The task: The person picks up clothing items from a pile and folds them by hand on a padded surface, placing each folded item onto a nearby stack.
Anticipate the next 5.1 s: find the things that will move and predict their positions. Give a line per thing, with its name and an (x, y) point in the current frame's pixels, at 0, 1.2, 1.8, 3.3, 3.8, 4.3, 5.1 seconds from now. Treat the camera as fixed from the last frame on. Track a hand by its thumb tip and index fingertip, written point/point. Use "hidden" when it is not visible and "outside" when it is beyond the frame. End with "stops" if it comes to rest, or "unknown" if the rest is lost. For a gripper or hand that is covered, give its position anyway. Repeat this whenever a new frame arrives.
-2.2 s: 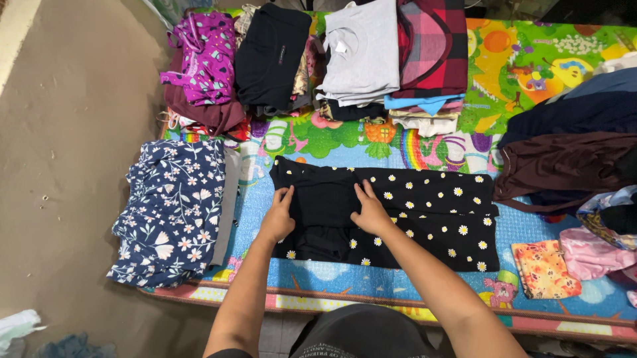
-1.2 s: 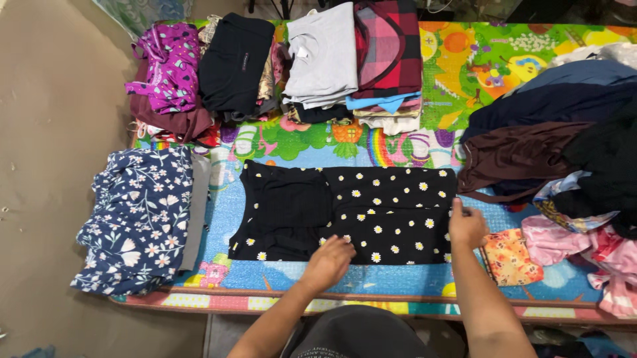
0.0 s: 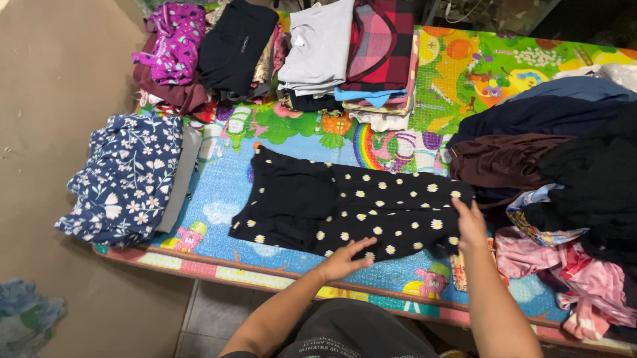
black daisy-print garment: (346, 207) (300, 208) (296, 202) (300, 201) (309, 198) (304, 200) (302, 200)
left hand: (373, 262)/(376, 240) (252, 179)/(261, 177) (262, 200)/(261, 174) (261, 182)/(263, 167) (264, 180)/(271, 148) (255, 197)/(245, 186) (245, 219)/(238, 217)
right hand: (455, 199)/(456, 192) (280, 177)/(299, 166) (288, 226)/(294, 221) (346, 161)/(352, 153) (368, 161)/(368, 160) (335, 183)/(340, 178) (335, 252)/(331, 244)

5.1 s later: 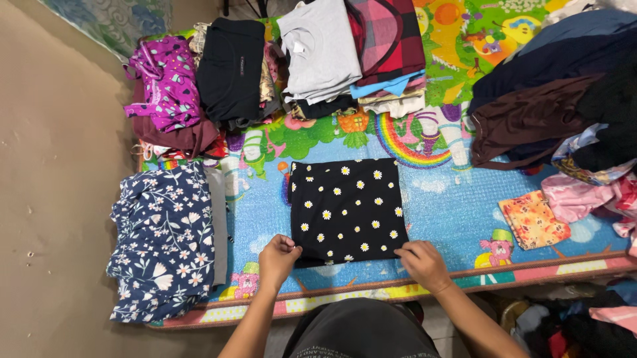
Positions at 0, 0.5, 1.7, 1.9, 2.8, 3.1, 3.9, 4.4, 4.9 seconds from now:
black daisy-print garment: (348, 212) (352, 213) (349, 211) (349, 211) (349, 211) (350, 211) (376, 209) (353, 220) (348, 217)
left hand: (300, 248)/(292, 248) (305, 259)/(299, 258) (329, 180)/(313, 162) (333, 184)/(320, 165) (399, 250)/(392, 218) (417, 262)/(428, 241) (428, 253)/(432, 246) (342, 270)/(342, 258) (333, 267)/(331, 253)
right hand: (403, 256)/(398, 250) (411, 260)/(407, 256) (368, 217)/(376, 189) (368, 217)/(374, 191) (379, 185)/(391, 159) (391, 172)/(402, 170) (413, 158)/(421, 154) (330, 180)/(334, 173) (332, 207)/(329, 187)

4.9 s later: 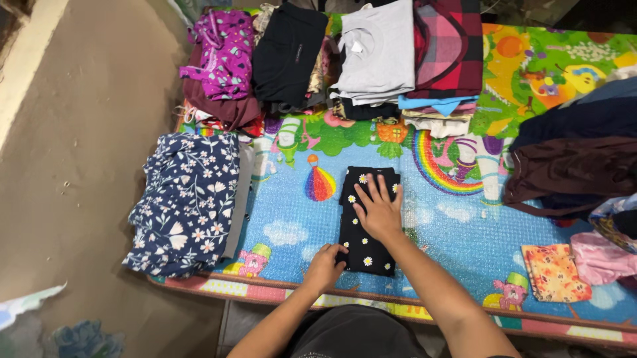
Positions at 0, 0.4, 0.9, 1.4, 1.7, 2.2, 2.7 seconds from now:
black daisy-print garment: (369, 221) (370, 222) (371, 222) (373, 209) (369, 176) (429, 161) (484, 123)
left hand: (343, 265)/(345, 251) (358, 297)/(382, 271) (364, 250)/(367, 250) (339, 170)/(365, 185) (362, 172)/(371, 175) (419, 169)/(423, 153) (473, 138)/(475, 111)
right hand: (356, 207)/(357, 187) (355, 208)/(357, 184) (382, 201)/(412, 188) (369, 194)/(373, 174) (382, 209)/(375, 189) (490, 198)/(494, 185) (458, 245)/(475, 202)

